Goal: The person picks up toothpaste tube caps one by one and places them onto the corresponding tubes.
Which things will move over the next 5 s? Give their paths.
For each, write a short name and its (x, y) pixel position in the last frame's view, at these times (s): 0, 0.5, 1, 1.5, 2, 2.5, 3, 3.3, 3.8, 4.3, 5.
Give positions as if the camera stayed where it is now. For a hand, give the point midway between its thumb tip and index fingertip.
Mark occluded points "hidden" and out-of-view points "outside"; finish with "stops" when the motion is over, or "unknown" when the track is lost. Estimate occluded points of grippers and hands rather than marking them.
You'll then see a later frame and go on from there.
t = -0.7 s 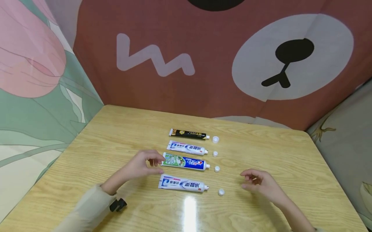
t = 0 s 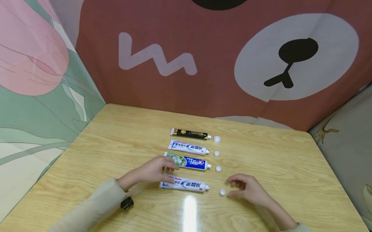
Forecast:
large white toothpaste tube: (184, 184) (184, 184) (184, 184) (184, 184) (184, 184) (185, 184) (186, 183) (186, 180) (187, 174) stops
white toothpaste cap: (223, 192) (223, 192) (223, 192) (223, 192) (222, 191) (222, 191) (224, 189) (223, 188) (223, 180) (220, 177) (218, 176)
left hand: (179, 177) (182, 180) (183, 185) (181, 187) (178, 186) (178, 186) (180, 184) (180, 181) (180, 176) stops
right hand: (230, 189) (225, 191) (222, 192) (222, 193) (222, 194) (221, 194) (223, 192) (223, 191) (224, 182) (221, 180) (219, 178)

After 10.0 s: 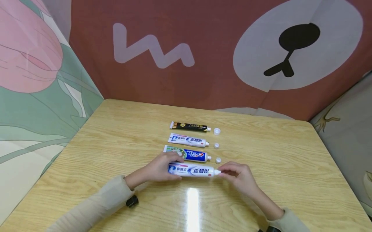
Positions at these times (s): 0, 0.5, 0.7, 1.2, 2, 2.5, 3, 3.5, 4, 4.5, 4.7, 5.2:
left hand: (184, 171) (182, 173) (179, 170) (171, 164) (170, 163) (170, 155) (176, 152) (178, 154) stops
right hand: (220, 174) (217, 176) (218, 175) (219, 178) (217, 179) (220, 177) (222, 165) (219, 164) (218, 163) (219, 163) (219, 163) (222, 162)

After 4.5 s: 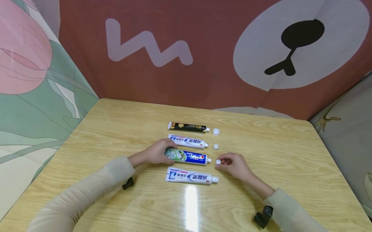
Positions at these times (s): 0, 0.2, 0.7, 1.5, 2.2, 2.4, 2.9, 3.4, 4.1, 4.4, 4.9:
white toothpaste cap: (218, 162) (219, 162) (221, 160) (221, 157) (220, 154) stops
right hand: (218, 165) (219, 165) (222, 163) (220, 159) (220, 155) (220, 156) (222, 154) (223, 150) (224, 150) stops

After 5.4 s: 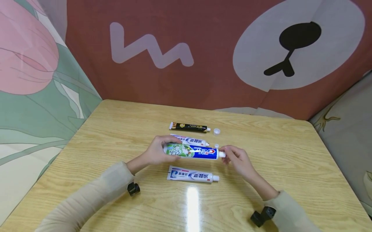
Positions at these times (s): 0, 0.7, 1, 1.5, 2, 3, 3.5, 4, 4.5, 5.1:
white toothpaste cap: (222, 155) (221, 156) (221, 156) (223, 160) (223, 159) (216, 159) stops
left hand: (182, 151) (183, 153) (183, 153) (184, 156) (184, 156) (182, 156) (178, 155) (175, 153) (174, 148) (179, 140)
right hand: (224, 151) (223, 155) (222, 156) (224, 158) (224, 160) (218, 162) (217, 161) (216, 164) (219, 160) (222, 149)

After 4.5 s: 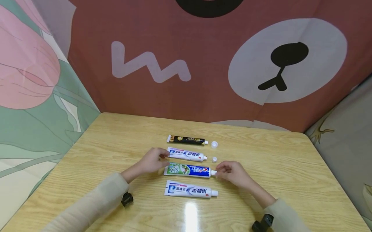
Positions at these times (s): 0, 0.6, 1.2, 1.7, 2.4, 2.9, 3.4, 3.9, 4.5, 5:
small white toothpaste cap: (214, 159) (214, 159) (214, 159) (214, 159) (215, 159) (218, 157) (218, 157) (219, 153) (216, 152) (214, 152)
left hand: (171, 160) (177, 151) (181, 147) (184, 153) (186, 156) (185, 156) (185, 155) (186, 153) stops
right hand: (218, 172) (221, 161) (217, 160) (216, 162) (215, 161) (218, 159) (219, 159) (218, 154) (217, 153) (215, 152)

